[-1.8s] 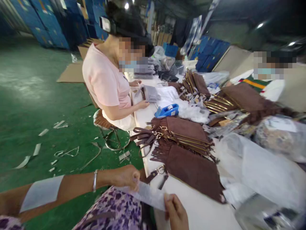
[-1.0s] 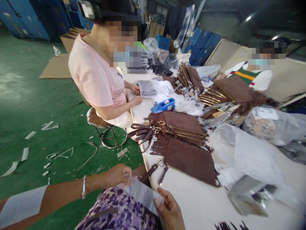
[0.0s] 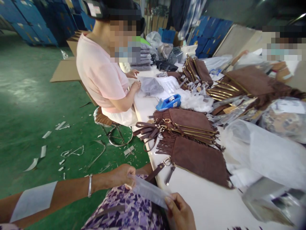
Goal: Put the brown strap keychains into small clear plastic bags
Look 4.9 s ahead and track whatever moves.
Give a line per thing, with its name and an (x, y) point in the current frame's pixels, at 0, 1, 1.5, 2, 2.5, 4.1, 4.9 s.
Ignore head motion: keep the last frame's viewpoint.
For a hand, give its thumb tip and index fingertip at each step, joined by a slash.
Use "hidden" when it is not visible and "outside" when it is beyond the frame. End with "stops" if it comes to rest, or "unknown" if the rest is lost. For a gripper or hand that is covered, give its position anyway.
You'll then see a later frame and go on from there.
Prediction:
long clear plastic sleeve: (149, 191) (126, 184) (129, 173) (129, 175) (128, 175) (131, 181) (140, 177)
left hand: (134, 186)/(132, 182) (142, 181)/(135, 184) (133, 168)/(130, 176) (132, 171)/(130, 178) (134, 170)/(133, 178) (155, 161)/(152, 173) unknown
right hand: (167, 197)/(169, 208) (158, 183)/(152, 190) (147, 172)/(145, 175) (151, 170)/(152, 169) (150, 169)/(149, 171) (160, 164)/(156, 167) (159, 165)/(155, 164)

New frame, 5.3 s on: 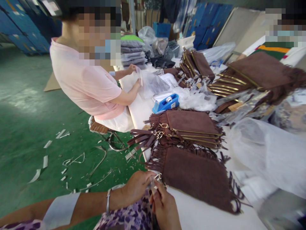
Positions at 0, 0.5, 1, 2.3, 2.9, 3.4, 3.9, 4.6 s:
long clear plastic sleeve: (141, 194) (146, 189) (147, 189) (139, 192) (137, 196) (141, 196) (145, 192) (140, 193)
left hand: (155, 177)/(157, 184) (156, 175)/(157, 181) (155, 175)/(157, 179) (152, 181)/(149, 181) (147, 181)/(145, 182) (149, 191)/(146, 189) (141, 188)/(144, 191) (135, 201)/(132, 204)
right hand: (154, 189)/(151, 181) (159, 184)/(156, 187) (159, 187)/(155, 188) (163, 185)/(161, 183) (149, 187)/(148, 197) (149, 189)/(148, 198) (147, 188)/(144, 201) (147, 188)/(146, 202)

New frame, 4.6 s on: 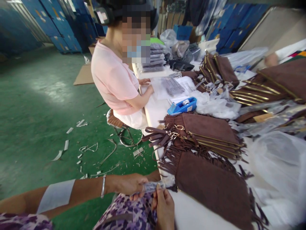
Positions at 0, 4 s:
long clear plastic sleeve: (152, 187) (147, 192)
left hand: (148, 193)/(145, 195) (152, 187)/(151, 186)

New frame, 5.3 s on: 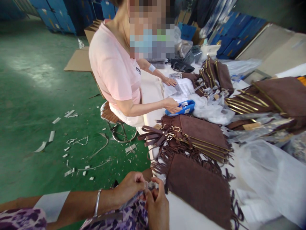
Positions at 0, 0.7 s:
right hand: (149, 188)/(151, 181) (151, 188)/(148, 195)

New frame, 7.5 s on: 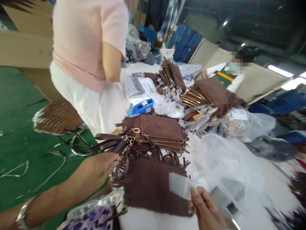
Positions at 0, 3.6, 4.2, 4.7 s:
small clear plastic bag: (182, 186) (84, 228) (90, 229) outside
left hand: (118, 164)/(122, 162) (84, 228)/outside (91, 227)/outside outside
right hand: (194, 190)/(191, 198) (108, 224)/(108, 222) (109, 225)/(114, 215) (107, 227)/(109, 220)

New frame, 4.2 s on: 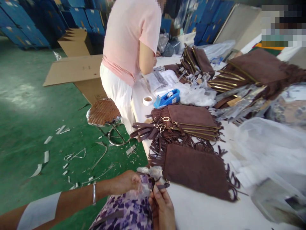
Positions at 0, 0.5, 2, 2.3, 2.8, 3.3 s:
small clear plastic bag: (142, 190) (141, 195) (156, 197) (160, 194) (169, 200) (159, 192)
left hand: (143, 188)/(139, 195) (146, 193)/(142, 199) (168, 185)/(163, 198) (169, 181)/(167, 194) (172, 185)/(166, 188) (166, 186)/(162, 188)
right hand: (156, 190)/(156, 186) (156, 190)/(154, 188) (170, 193)/(165, 198) (175, 191)/(170, 195) (176, 185)/(173, 189) (166, 186)/(162, 186)

